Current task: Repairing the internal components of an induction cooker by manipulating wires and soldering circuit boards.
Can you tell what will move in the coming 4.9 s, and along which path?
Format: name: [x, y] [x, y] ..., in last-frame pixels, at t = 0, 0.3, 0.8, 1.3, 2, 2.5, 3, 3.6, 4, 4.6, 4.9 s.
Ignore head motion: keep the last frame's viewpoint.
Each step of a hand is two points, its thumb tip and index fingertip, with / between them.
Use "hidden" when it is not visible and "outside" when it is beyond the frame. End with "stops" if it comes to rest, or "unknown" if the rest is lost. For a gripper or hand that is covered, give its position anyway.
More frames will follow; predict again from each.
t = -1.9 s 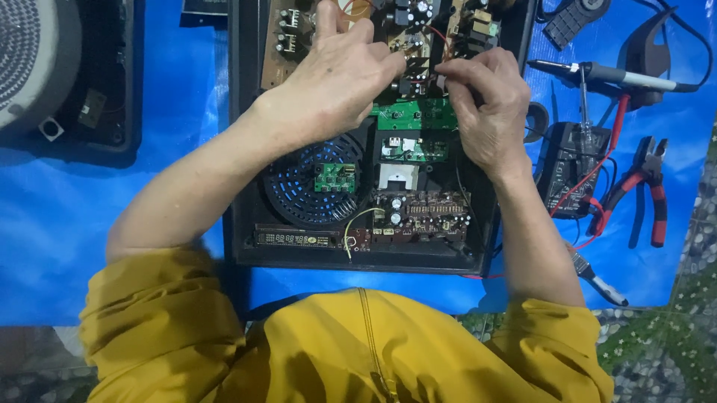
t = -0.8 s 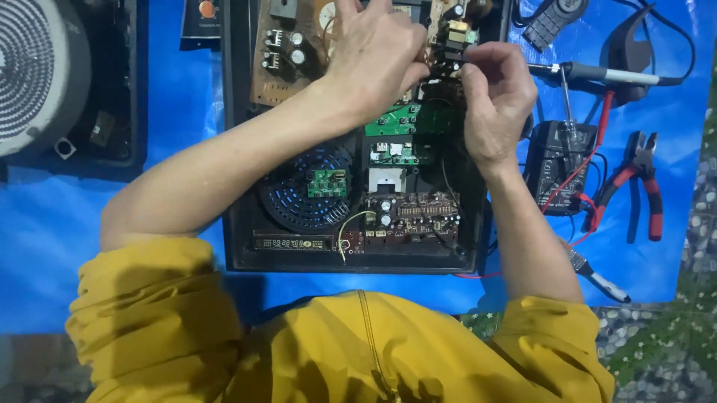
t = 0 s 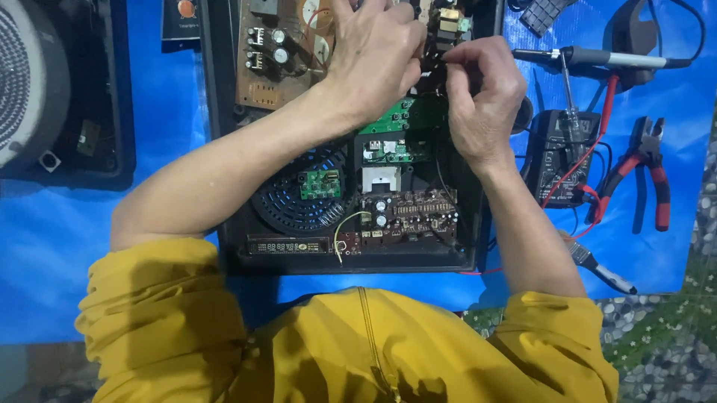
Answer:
thin red wire: [432, 56] [432, 57] [426, 65] [430, 63] [432, 63] [429, 71] [431, 66] [428, 70] [427, 73] stops
left hand: [412, 56]/[411, 51] [414, 64]/[415, 56] [419, 62]/[413, 58] [418, 58]/[412, 57] [421, 62]/[414, 61] [424, 62]/[416, 61] [420, 56]/[417, 54] [414, 56]/[410, 55] [414, 63]/[411, 57] [416, 74]/[414, 64] [418, 75]/[414, 72]
right hand: [454, 66]/[449, 60] [454, 70]/[444, 62] [437, 73]/[431, 64] [443, 68]/[448, 62] [450, 72]/[444, 62] [437, 72]/[440, 73] [444, 70]/[445, 70] [439, 75]/[444, 81] [434, 80]/[439, 84] stops

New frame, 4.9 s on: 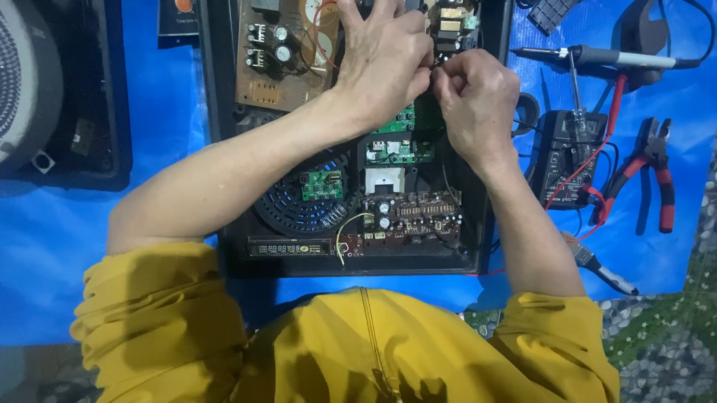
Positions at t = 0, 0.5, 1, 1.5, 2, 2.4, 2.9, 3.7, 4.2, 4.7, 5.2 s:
left hand: [425, 65]/[421, 62] [425, 67]/[423, 63] [427, 64]/[422, 60] [428, 55]/[424, 44] [429, 56]/[423, 52] [426, 53]/[421, 55] [426, 53]/[418, 57] [423, 53]/[420, 54] [425, 53]/[421, 47] [422, 47]/[428, 30] [427, 36]/[428, 33]
right hand: [442, 74]/[446, 80] [439, 74]/[440, 74] [448, 76]/[441, 70] [453, 82]/[435, 77] [449, 88]/[427, 82] [420, 89]/[435, 84] [425, 89]/[438, 93] [430, 89]/[441, 66] [433, 89]/[441, 81] [430, 96]/[440, 96] [431, 97]/[440, 95]

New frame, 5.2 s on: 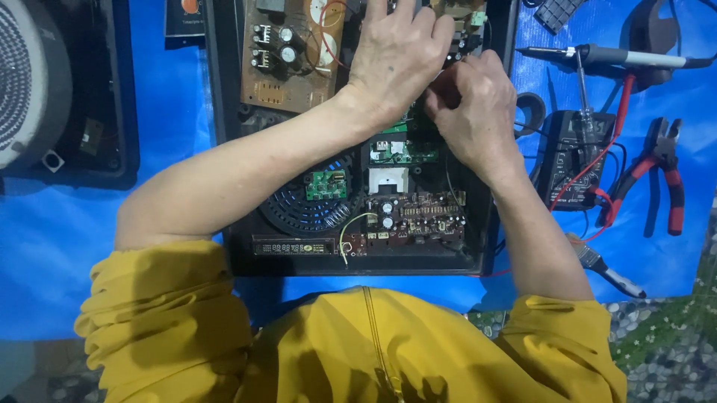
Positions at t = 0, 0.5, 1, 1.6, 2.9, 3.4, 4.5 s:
soldering iron with grey and white handle: [616, 57] [616, 57] [616, 57] [616, 57] [616, 57] [616, 57] [573, 54]
left hand: [431, 34]/[431, 31] [435, 31]/[440, 17] unknown
right hand: [434, 95]/[443, 93] [435, 92]/[444, 91] [470, 63]/[468, 61] [448, 87]/[448, 75] [548, 53]/[563, 34] [564, 87]/[572, 74] [632, 25]/[603, 60]

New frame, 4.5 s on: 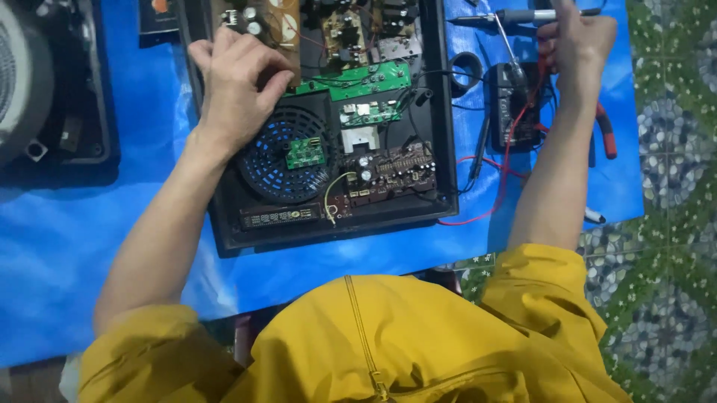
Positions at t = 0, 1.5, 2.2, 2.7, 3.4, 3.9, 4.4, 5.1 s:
soldering iron with grey and white handle: [524, 17] [463, 3] outside outside outside outside stops
left hand: [290, 72]/[289, 71] [362, 92]/[370, 84] [365, 90]/[366, 84] [361, 94]/[369, 81] stops
right hand: [563, 0]/[546, 34] [484, 42]/[483, 27] [473, 40]/[483, 18] [470, 34]/[479, 28] [469, 33]/[476, 32] [467, 33]/[472, 32] [462, 35]/[470, 35] [461, 33]/[470, 34]

